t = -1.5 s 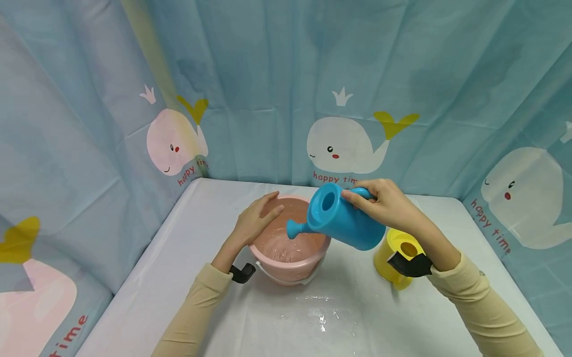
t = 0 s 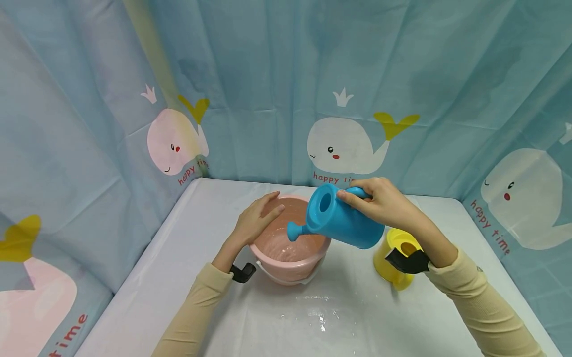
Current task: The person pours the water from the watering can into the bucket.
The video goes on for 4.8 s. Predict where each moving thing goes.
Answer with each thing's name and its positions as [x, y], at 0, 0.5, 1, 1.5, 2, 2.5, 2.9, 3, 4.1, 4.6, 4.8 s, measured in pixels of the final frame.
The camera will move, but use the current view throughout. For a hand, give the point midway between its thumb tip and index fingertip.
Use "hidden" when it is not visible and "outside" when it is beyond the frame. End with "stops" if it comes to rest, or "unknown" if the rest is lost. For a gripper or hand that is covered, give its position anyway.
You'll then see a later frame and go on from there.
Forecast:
right hand: [348, 202] [349, 200] [348, 201] [348, 200] [347, 200] [346, 200] [344, 200] [344, 199] [343, 199] [336, 201] [334, 203]

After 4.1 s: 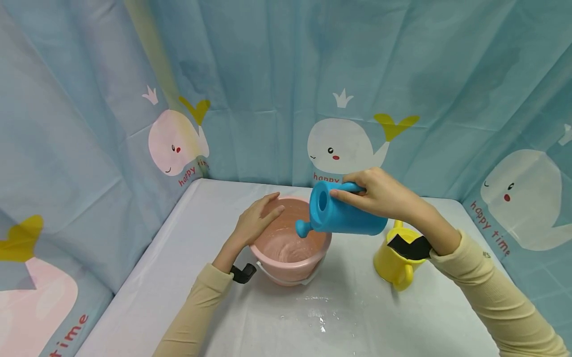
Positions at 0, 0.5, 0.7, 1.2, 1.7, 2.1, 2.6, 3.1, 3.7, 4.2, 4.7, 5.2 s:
blue watering can: [348, 210] [346, 209] [345, 208] [344, 208] [345, 207] [346, 206] [350, 207] [361, 210] [374, 216] [381, 222] [391, 224] [404, 226]
right hand: [342, 199] [336, 202] [334, 204] [336, 205] [335, 206] [336, 207] [339, 205] [361, 201] [382, 205] [393, 210] [409, 214] [428, 219]

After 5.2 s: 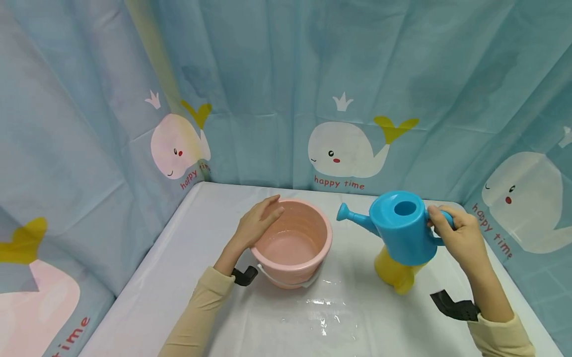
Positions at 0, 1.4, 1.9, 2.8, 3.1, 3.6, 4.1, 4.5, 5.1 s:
blue watering can: [404, 228] [453, 212] [457, 218] [450, 230] stops
right hand: [428, 221] [487, 226] [483, 230] [467, 244] [467, 247] [465, 250] [464, 248] [466, 253] [470, 262]

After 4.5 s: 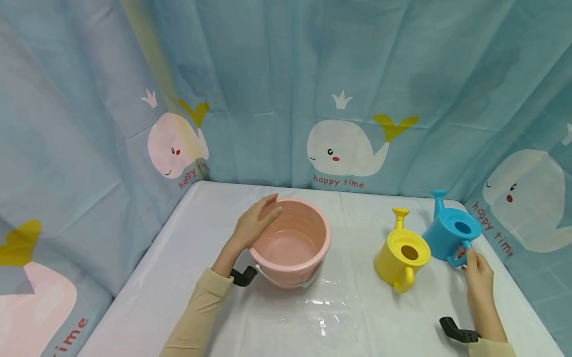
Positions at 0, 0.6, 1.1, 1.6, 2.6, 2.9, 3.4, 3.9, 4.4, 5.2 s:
yellow watering can: [402, 258] [402, 258] [402, 258] [402, 258] [402, 257] [405, 259] [409, 258] [410, 252] [406, 245] [391, 238]
right hand: [466, 252] [470, 261] [437, 267] [417, 274] [402, 277] [409, 278] [417, 279] [421, 275] [422, 266] [412, 258]

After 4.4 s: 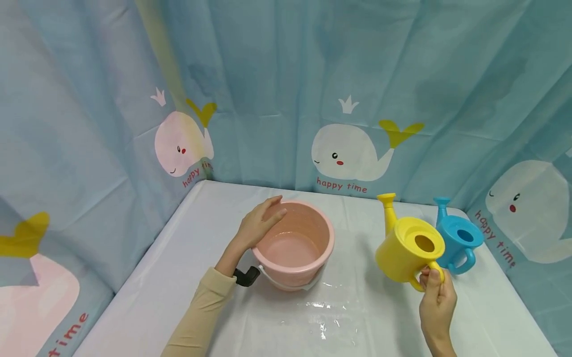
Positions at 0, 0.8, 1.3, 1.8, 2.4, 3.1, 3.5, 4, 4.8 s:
yellow watering can: [409, 250] [394, 242] [382, 241] [368, 244] [358, 246] [354, 242] [352, 242] stops
right hand: [426, 271] [416, 263] [408, 259] [396, 258] [384, 257] [379, 248] [378, 243] [376, 241] [373, 236]

